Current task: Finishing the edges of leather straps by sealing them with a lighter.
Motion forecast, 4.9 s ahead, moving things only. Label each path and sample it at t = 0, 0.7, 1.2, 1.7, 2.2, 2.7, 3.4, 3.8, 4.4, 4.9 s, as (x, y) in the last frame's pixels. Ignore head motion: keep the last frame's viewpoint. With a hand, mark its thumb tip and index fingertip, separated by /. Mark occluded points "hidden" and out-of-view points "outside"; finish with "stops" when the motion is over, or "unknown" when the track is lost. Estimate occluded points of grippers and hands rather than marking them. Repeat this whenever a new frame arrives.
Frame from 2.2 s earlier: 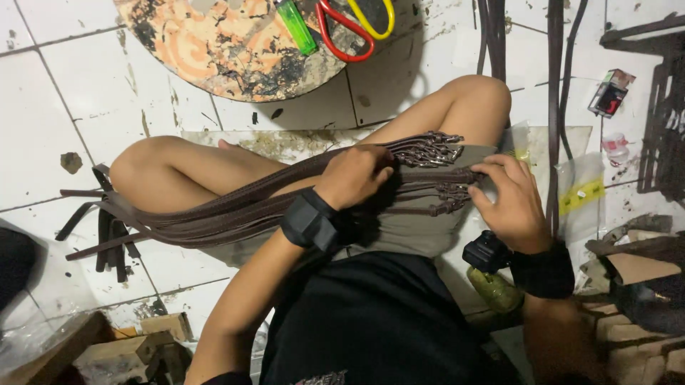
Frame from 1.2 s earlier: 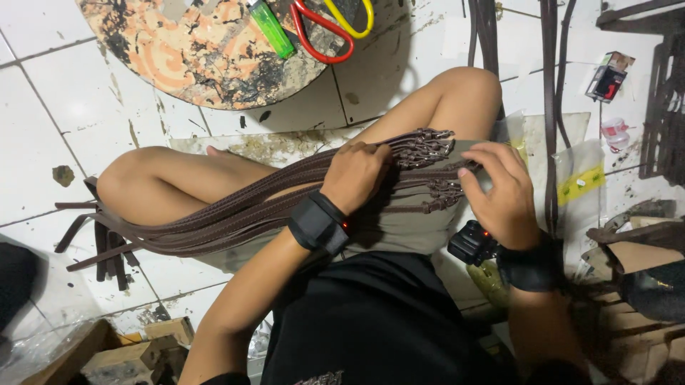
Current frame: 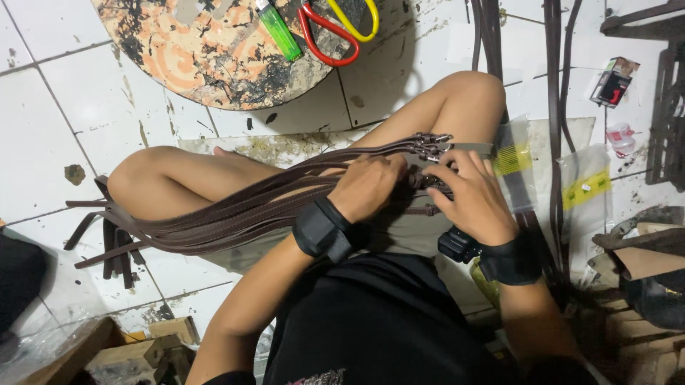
green lighter: (279, 31) (279, 31) (279, 31) (279, 31) (290, 75) (315, 180) (323, 190) (339, 169) (314, 169) (320, 183)
brown leather strap with metal clasp: hidden (271, 184) (192, 214) (172, 223) (163, 225) (176, 219) (177, 216) stops
left hand: (393, 180)/(394, 169) (372, 189)/(372, 168) (279, 175)/(283, 156) (224, 189)/(245, 174) (218, 197)/(245, 182) (252, 188)/(258, 174) (259, 191)/(272, 177) (265, 191)/(278, 177) (257, 188)/(273, 174) (252, 184)/(267, 172)
right hand: (430, 193)/(429, 173) (410, 176)/(410, 168) (306, 186)/(303, 175) (273, 115)/(272, 83) (284, 96)/(275, 57) (279, 197)/(280, 187) (284, 202)/(283, 186) (302, 180)/(301, 169) (292, 176)/(291, 171) (305, 170)/(310, 191)

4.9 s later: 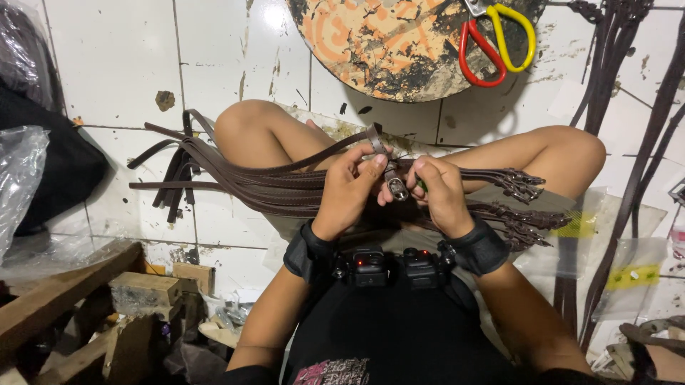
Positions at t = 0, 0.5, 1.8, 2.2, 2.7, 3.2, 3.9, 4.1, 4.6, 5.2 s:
green lighter: (421, 180) (419, 178) (415, 181) (431, 172) (414, 170) (407, 170) (423, 164) (413, 169) (430, 169) (417, 185)
left hand: (381, 158)/(392, 152) (387, 162)/(396, 159) (393, 170)/(404, 164) (389, 167)/(399, 161) (388, 166)/(397, 163) (386, 163)/(393, 162) (378, 160)/(387, 156) (382, 164)/(388, 161) (387, 166)/(384, 166) (397, 177)/(392, 173)
right hand: (420, 163)/(414, 184) (403, 175)/(407, 170) (400, 185)/(408, 164) (422, 178)/(423, 161) (416, 176)/(405, 148) (409, 178)/(401, 147) (420, 173)/(412, 140) (416, 180)/(407, 145) (423, 175)/(416, 158) (409, 187)/(418, 178)

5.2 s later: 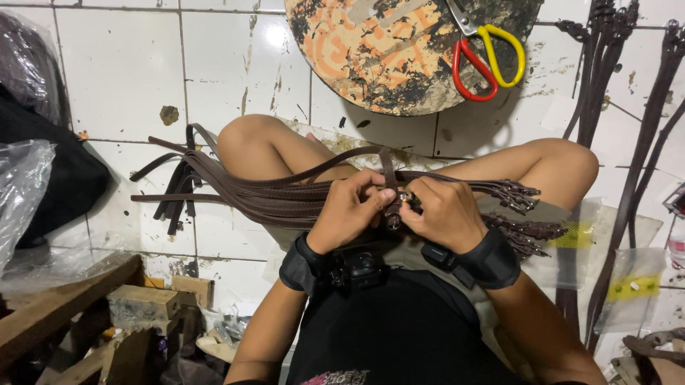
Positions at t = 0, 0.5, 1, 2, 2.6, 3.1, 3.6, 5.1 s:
green lighter: (412, 201) (416, 193) (423, 200) (424, 203) (434, 191) (440, 184) (421, 194) (426, 210)
brown leather strap with metal clasp: (305, 174) (305, 176) (304, 149) (303, 147) (302, 146) (301, 151) stops
left hand: (392, 193)/(387, 189) (379, 183)/(390, 178) (378, 185)/(384, 177) (390, 192)/(382, 169) (397, 196)/(388, 169) (393, 191)/(384, 168) (394, 196)/(393, 175) (393, 190)/(383, 170)
right hand: (404, 203)/(413, 194) (401, 196)/(410, 186) (401, 204)/(403, 191) (400, 202)/(406, 190) (414, 193)/(411, 192) (422, 183)/(419, 187) (409, 194)/(420, 190) (410, 199)/(417, 188)

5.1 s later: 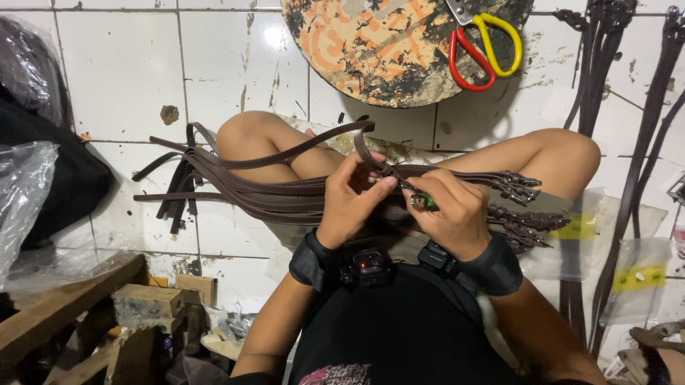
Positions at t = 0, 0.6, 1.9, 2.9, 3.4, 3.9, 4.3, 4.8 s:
green lighter: (425, 201) (435, 185) (422, 183) (427, 185) (428, 186) (431, 179) (413, 186) (411, 187)
left hand: (391, 182)/(382, 162) (392, 185)/(385, 158) (390, 194)/(394, 169) (377, 183)/(377, 157) (379, 179)/(375, 158) (378, 183)/(383, 167) (383, 187)/(383, 168) (384, 188)/(384, 170)
right hand: (408, 190)/(415, 178) (415, 176)/(424, 178) (407, 184)/(421, 178) (403, 192)/(406, 180) (401, 190)/(403, 186) (412, 178)/(427, 179) (402, 188)/(418, 183) (401, 189)/(417, 183)

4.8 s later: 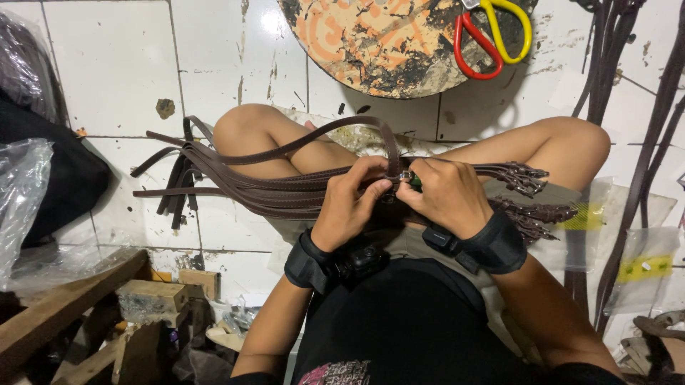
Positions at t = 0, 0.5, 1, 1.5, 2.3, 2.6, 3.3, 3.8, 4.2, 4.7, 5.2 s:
green lighter: (413, 181) (413, 166) (398, 169) (411, 170) (432, 177) (435, 185) (440, 176) (438, 179) (438, 182) (442, 183) (451, 166)
left hand: (385, 183)/(384, 164) (378, 177)/(378, 162) (376, 177)/(376, 161) (371, 174)/(376, 157) (375, 170)/(381, 143) (379, 165)/(382, 161) (385, 165)/(391, 152) (396, 175)/(402, 165) (397, 178)/(402, 163) (390, 167)/(397, 155) (368, 152)/(374, 135)
right hand: (402, 183)/(419, 177) (415, 174)/(402, 148) (401, 182)/(392, 151) (408, 179)/(404, 147) (415, 184)/(411, 188) (405, 191)/(408, 177) (422, 183)/(419, 190) (420, 186)/(420, 194) (416, 185)/(418, 192) (415, 185)/(419, 187) (428, 166)/(427, 158)

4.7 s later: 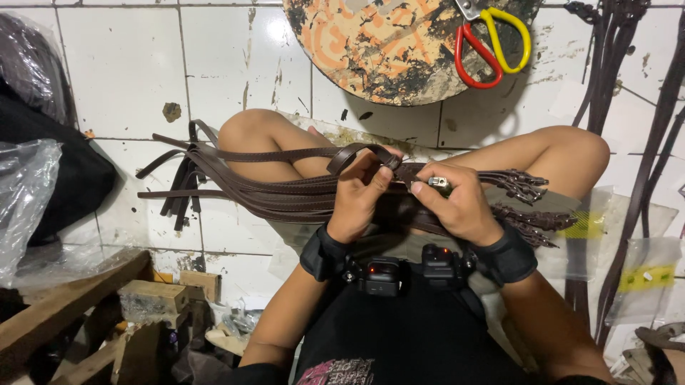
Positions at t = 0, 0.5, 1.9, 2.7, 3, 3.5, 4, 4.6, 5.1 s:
green lighter: (441, 185) (451, 169) (429, 178) (429, 178) (435, 174) (452, 171) (458, 174) (477, 180) (483, 188)
left hand: (390, 169)/(397, 157) (369, 154)/(374, 138) (384, 170)/(388, 153) (386, 171)/(389, 153) (375, 166)/(379, 145) (360, 158)/(369, 140) (357, 156)/(371, 139) (366, 157)/(376, 135) (380, 155)/(386, 142)
right hand: (415, 187)/(419, 189) (428, 168)/(427, 160) (435, 158)/(419, 179) (434, 156)/(417, 178) (438, 156)/(425, 173) (427, 165)/(429, 169) (434, 171)/(433, 167) (444, 177)/(453, 169) (450, 182)/(465, 174)

